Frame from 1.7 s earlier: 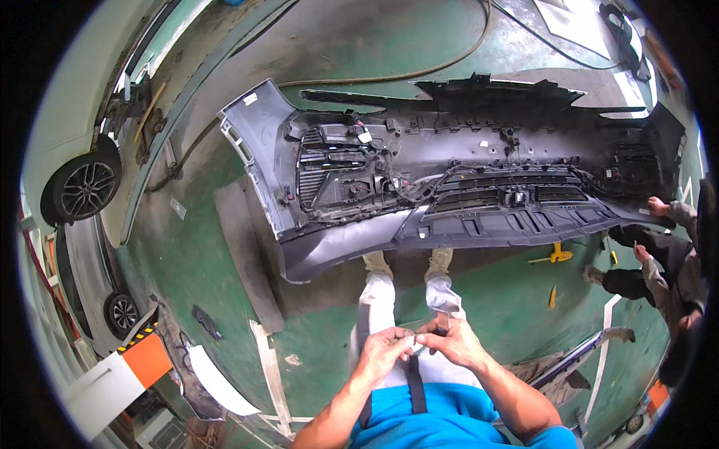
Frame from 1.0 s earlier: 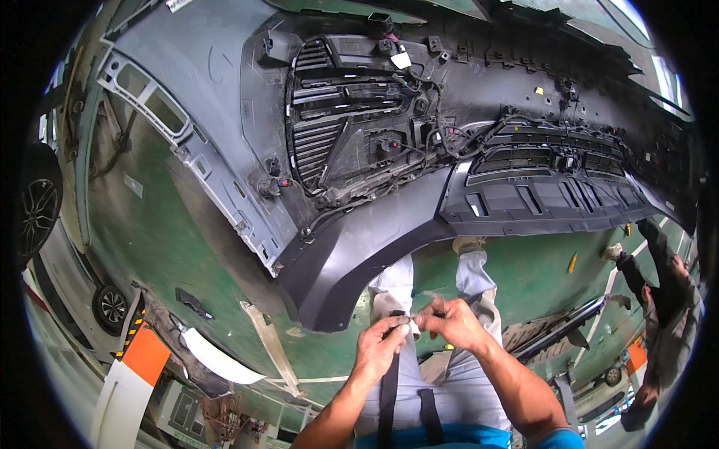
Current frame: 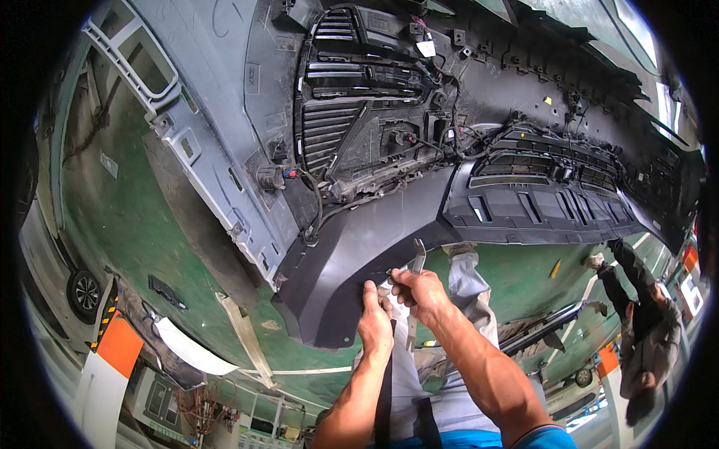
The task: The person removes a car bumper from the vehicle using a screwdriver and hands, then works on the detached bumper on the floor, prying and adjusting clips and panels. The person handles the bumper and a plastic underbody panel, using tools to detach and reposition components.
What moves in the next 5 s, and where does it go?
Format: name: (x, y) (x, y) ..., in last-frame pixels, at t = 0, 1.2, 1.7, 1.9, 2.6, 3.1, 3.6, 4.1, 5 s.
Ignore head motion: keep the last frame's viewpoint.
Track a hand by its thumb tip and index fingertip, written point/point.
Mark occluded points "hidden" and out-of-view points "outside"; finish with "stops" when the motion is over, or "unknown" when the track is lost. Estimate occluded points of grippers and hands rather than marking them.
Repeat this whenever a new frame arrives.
flat metal pry tool: (416, 278) (425, 324) (451, 306) (452, 312) (457, 310) (467, 291) (450, 276) (447, 273) (471, 272)
small metal clip: hidden hidden (443, 315) (445, 317) (444, 317) (442, 291) (440, 254) (437, 247) (434, 244)
left hand: (365, 283)/(386, 295) (401, 305)/(426, 302) (431, 318)/(434, 310) (434, 319)/(435, 316) (425, 315)/(429, 311) (424, 294)/(425, 292) (416, 255)/(422, 269) (408, 246)/(427, 263) (418, 268)/(428, 279)
right hand: (397, 272)/(393, 278) (430, 323)/(426, 309) (447, 320)/(448, 307) (449, 322)/(452, 314) (445, 323)/(440, 315) (442, 292)/(440, 294) (441, 254)/(440, 260) (441, 247)/(437, 253) (450, 267)/(449, 272)

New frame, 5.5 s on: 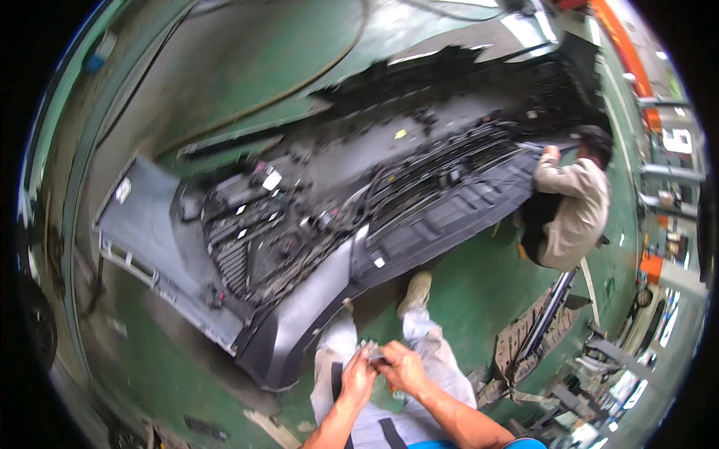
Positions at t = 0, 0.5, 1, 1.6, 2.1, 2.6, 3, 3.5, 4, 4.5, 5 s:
flat metal pry tool: (376, 356) (500, 364) (590, 370) (618, 364) (617, 341) (632, 308) (651, 270) (649, 216) (649, 178) (634, 148) (619, 136)
small metal clip: hidden (483, 370) (590, 361) (621, 348) (619, 331) (632, 300) (648, 265) (649, 215) (651, 199) (639, 184) (602, 156)
left hand: (364, 353)/(375, 346) (481, 377)/(478, 371) (589, 364)/(587, 355) (622, 348)/(619, 343) (620, 331)/(615, 329) (632, 302)/(629, 302) (649, 265)/(645, 265) (651, 216)/(647, 213) (652, 200)/(650, 197) (641, 185)/(638, 183) (603, 156)/(600, 157)
right hand: (376, 364)/(379, 356) (493, 374)/(488, 366) (593, 364)/(591, 359) (623, 354)/(622, 349) (620, 335)/(619, 332) (633, 305)/(632, 302) (649, 267)/(647, 266) (650, 219)/(647, 218) (650, 184)/(647, 182) (635, 153)/(632, 152) (620, 139)/(612, 131)

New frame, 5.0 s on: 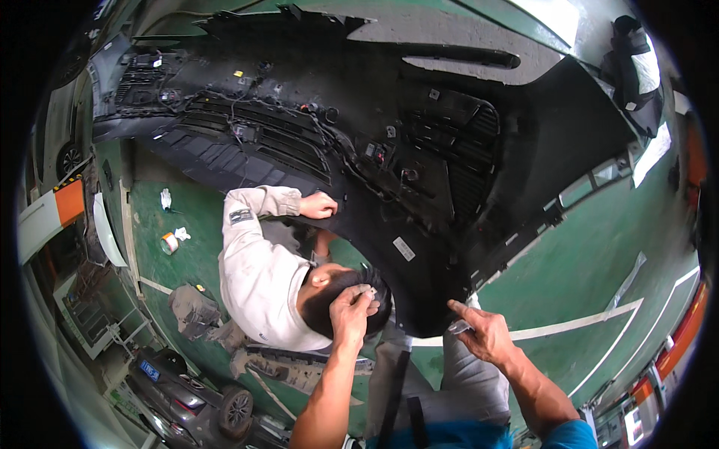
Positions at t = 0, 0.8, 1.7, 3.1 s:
small metal clip: (372, 292) (370, 278) (376, 276) (384, 279)
left hand: (369, 292)/(369, 289) (367, 277)/(369, 277) (376, 274)/(376, 278) (376, 278)/(387, 275)

